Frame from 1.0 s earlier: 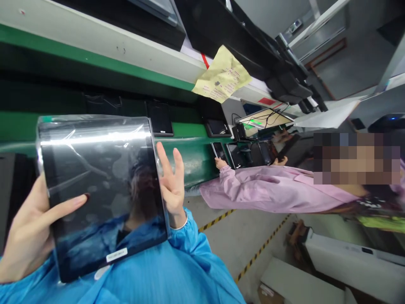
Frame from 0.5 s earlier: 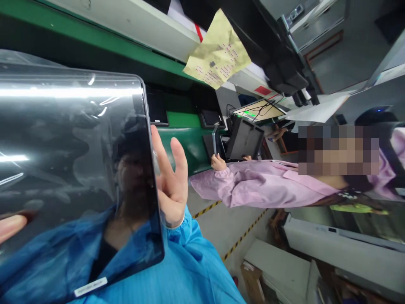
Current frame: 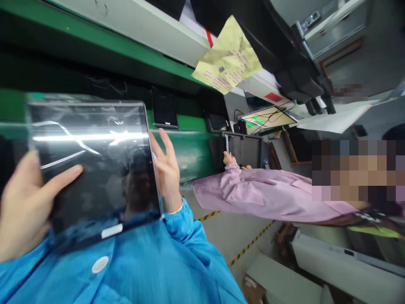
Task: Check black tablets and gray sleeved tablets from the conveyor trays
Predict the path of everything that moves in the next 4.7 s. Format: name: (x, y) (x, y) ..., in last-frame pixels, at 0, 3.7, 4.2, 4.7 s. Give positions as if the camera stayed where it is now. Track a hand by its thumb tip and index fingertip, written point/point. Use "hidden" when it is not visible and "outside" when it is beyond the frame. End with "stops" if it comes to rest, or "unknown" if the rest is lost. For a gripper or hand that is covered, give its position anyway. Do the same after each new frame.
black tablet in clear sleeve: hidden (164, 156) (152, 153) (106, 150)
right hand: (153, 153)/(157, 133) (175, 171)/(175, 169) (165, 170)/(167, 165) (122, 195)/(137, 162)

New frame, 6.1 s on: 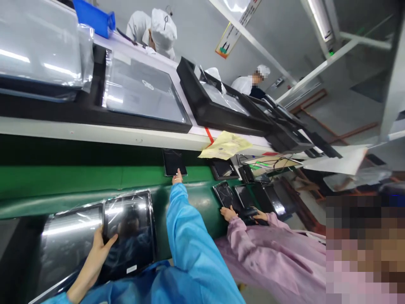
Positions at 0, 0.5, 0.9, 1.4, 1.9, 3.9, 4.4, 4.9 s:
black tablet in clear sleeve: (128, 235) (127, 235) (34, 258) (73, 247) (73, 243) (67, 249) (67, 249) hidden
gray-backed sleeved tablet with logo: (106, 296) hidden hidden outside outside (123, 189) (124, 200) outside
left hand: (115, 229)/(109, 221) (102, 204)/(102, 198) (28, 243)/(16, 238) (80, 240)/(60, 227) (109, 232)/(95, 209) unknown

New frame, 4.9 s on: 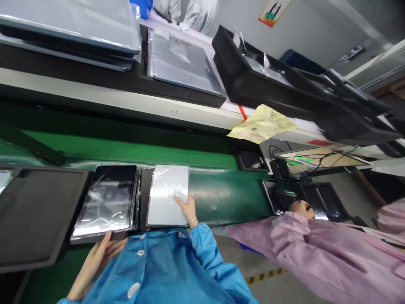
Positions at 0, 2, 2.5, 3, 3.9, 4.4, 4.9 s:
gray-backed sleeved tablet with logo: (169, 196) (150, 244) (167, 244) (174, 252) (172, 251) (171, 251) (155, 257)
gray sleeved tablet with dual camera: (108, 201) (104, 240) (111, 241) (112, 247) (90, 258) (106, 243) (109, 240)
left hand: (120, 237)/(123, 247) (91, 184)/(113, 179) (101, 237)/(106, 222) (104, 238)/(114, 209) (104, 250)/(59, 214) (102, 249)/(69, 211) (92, 251)/(85, 204)
right hand: (174, 197)/(177, 196) (169, 248)/(175, 227) (177, 263)/(181, 238) (179, 276)/(180, 239) unknown

